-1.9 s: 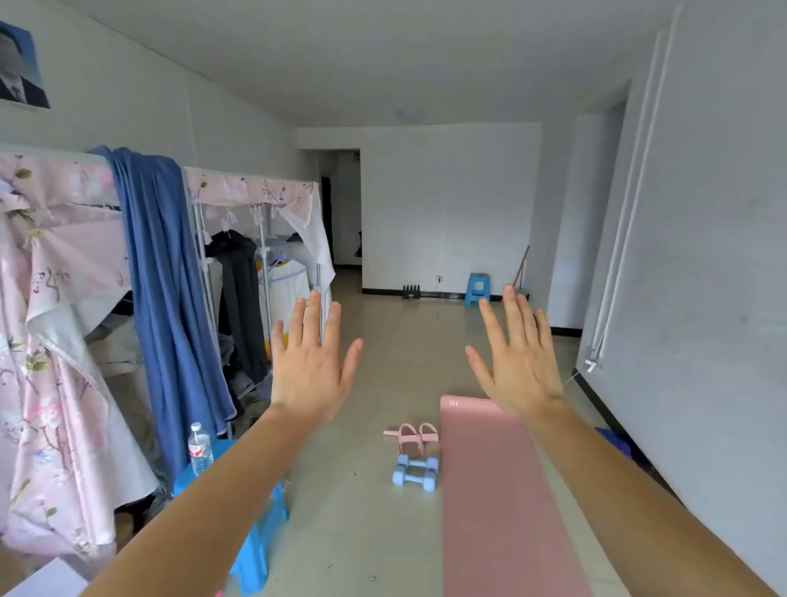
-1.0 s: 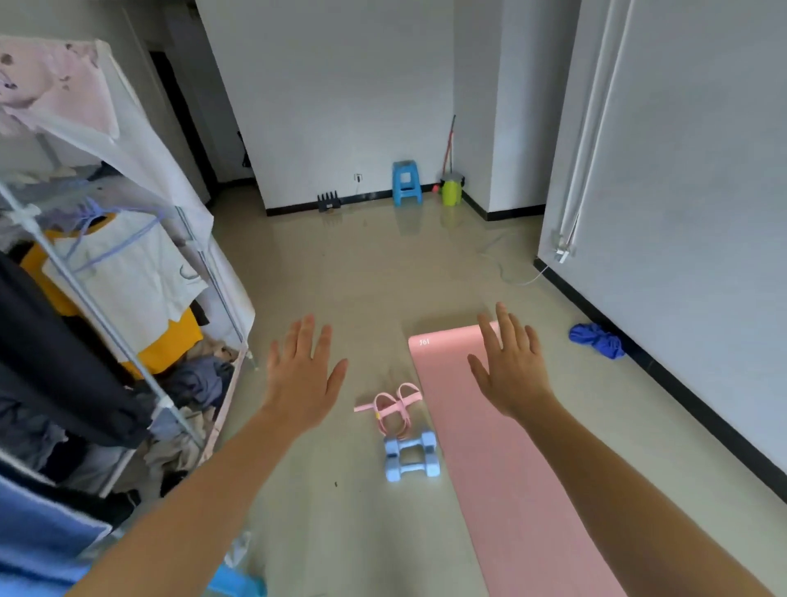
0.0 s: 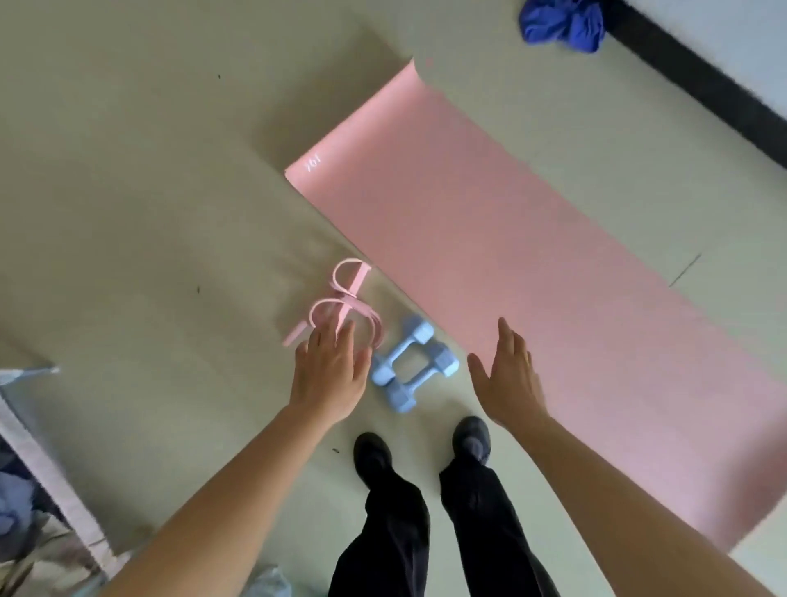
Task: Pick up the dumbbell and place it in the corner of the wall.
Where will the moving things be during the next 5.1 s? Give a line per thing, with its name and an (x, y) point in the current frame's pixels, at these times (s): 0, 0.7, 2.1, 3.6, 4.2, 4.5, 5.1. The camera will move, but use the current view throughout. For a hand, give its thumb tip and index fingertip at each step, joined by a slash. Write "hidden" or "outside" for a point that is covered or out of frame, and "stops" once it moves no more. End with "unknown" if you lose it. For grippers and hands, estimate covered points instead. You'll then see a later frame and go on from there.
light blue dumbbell: (401, 350) (400, 346) hidden hidden hidden hidden outside
light blue dumbbell: (422, 377) (423, 375) hidden hidden hidden hidden outside
left hand: (364, 350)/(349, 328) (404, 346)/(397, 341) unknown
right hand: (474, 353)/(506, 318) (419, 371)/(419, 373) unknown

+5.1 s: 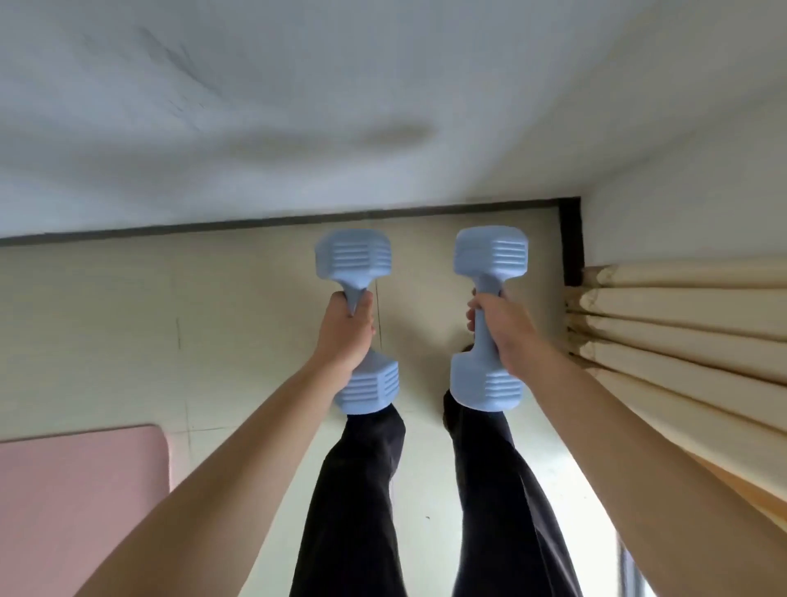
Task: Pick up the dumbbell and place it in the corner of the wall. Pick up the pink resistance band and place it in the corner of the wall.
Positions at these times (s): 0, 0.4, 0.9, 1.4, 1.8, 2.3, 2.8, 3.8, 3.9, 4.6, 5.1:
light blue dumbbell: (359, 320) (396, 298) (420, 253) stops
light blue dumbbell: (488, 319) (461, 295) (463, 252) stops
left hand: (364, 291)/(364, 308) (402, 296)/(401, 296) (424, 261)/(424, 256) (406, 240)/(394, 228) (351, 119)/(285, 60) unknown
right hand: (475, 307)/(471, 301) (450, 293)/(451, 291) (453, 257)/(455, 250) (461, 238)/(464, 228) (454, 107)/(486, 31) unknown

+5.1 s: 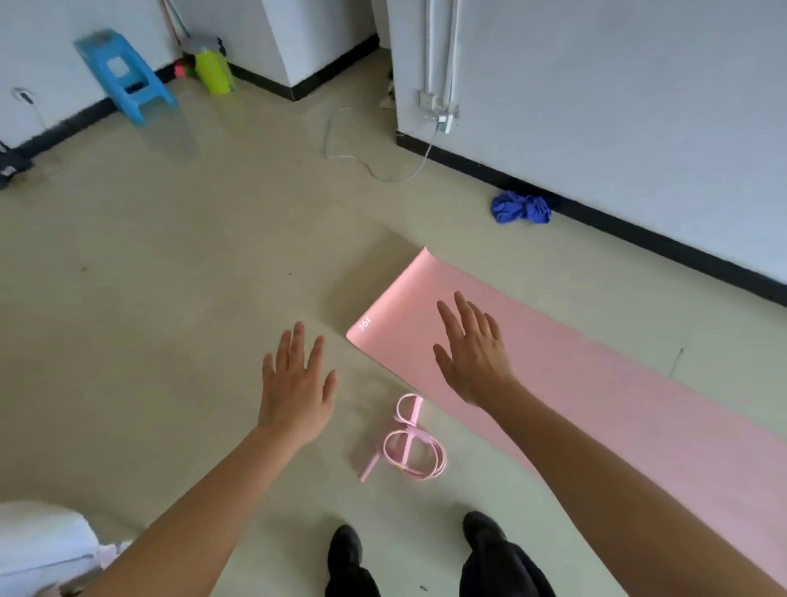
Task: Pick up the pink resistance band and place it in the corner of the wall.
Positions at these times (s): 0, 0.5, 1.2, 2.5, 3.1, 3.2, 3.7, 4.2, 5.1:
pink resistance band: (409, 441) (409, 441) (403, 436) outside hidden hidden hidden hidden outside
left hand: (329, 373)/(316, 342) (365, 438)/(363, 427) (374, 462)/(373, 444) outside outside unknown
right hand: (438, 346)/(447, 306) (424, 441)/(432, 421) (423, 444)/(428, 436) unknown

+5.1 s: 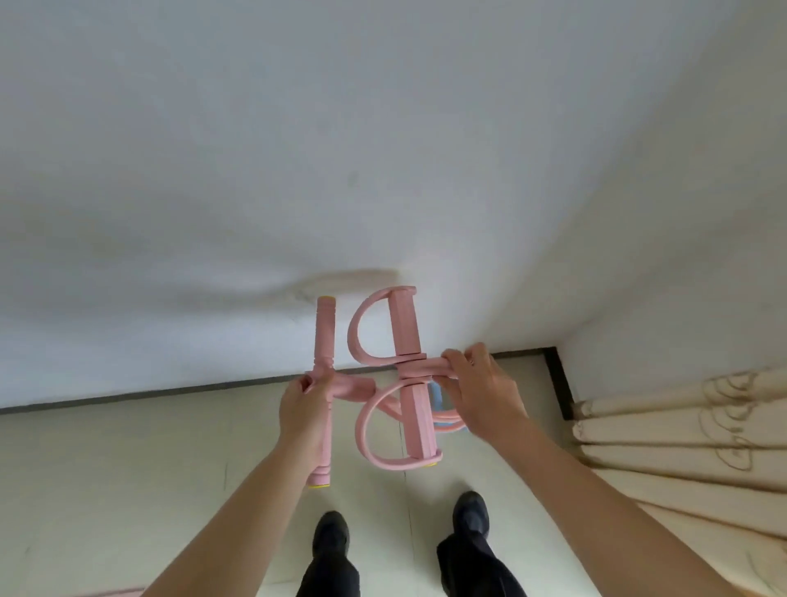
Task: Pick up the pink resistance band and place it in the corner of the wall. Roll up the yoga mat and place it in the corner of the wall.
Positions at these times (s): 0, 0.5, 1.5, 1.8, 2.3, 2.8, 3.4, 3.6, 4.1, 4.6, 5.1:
pink resistance band: (387, 379) (382, 404) stops
left hand: (330, 369)/(329, 382) (357, 400)/(350, 404) (329, 398)/(314, 380) (200, 347)/(167, 299) unknown
right hand: (438, 380)/(451, 369) (408, 399)/(415, 396) (396, 387)/(404, 364) (341, 324)/(350, 273) unknown

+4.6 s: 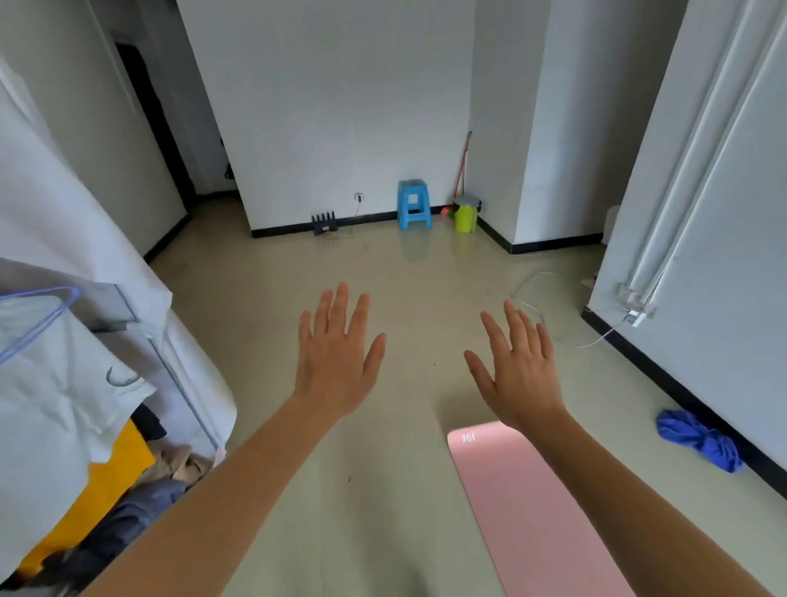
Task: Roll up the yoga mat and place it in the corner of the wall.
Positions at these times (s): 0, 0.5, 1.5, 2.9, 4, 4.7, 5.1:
pink yoga mat: (529, 517) (529, 517) (529, 517) (526, 454) (531, 466) (535, 461) (528, 458)
left hand: (378, 336)/(359, 300) (369, 211)/(359, 199) (562, 228)/(577, 227) (507, 423)/(516, 435) (526, 452)/(536, 460) (534, 452)/(542, 454) (539, 460)/(545, 465)
right hand: (472, 354)/(488, 321) (423, 225)/(436, 213) (584, 260)/(610, 266) (500, 431)/(498, 445) (514, 469)/(505, 466) (523, 468)/(512, 466) (513, 453)/(508, 464)

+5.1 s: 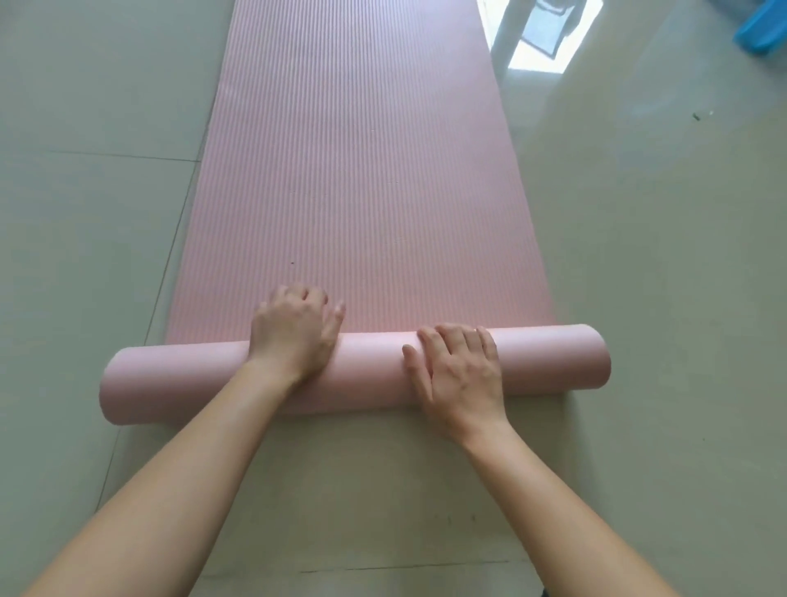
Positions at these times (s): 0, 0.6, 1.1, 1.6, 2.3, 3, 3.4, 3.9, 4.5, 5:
pink yoga mat: (363, 332) (366, 333) (367, 326) (364, 336) (343, 337) (349, 303) (345, 287) (343, 322) (342, 317) (330, 284)
left hand: (342, 302)/(318, 311) (383, 306)/(345, 327) (366, 321)/(324, 332) (340, 315)/(318, 313) (323, 281)/(306, 290) (339, 351)/(345, 283) (359, 339)/(340, 257) (333, 370)/(344, 295) (337, 360)/(336, 297) (356, 370)/(316, 268)
right hand: (414, 347)/(427, 340) (419, 346)/(438, 319) (412, 335)/(428, 308) (408, 297)/(423, 308) (396, 390)/(393, 298) (408, 371)/(428, 273) (394, 320)/(430, 246) (411, 377)/(406, 280) (398, 398)/(417, 281) (427, 264)/(430, 225)

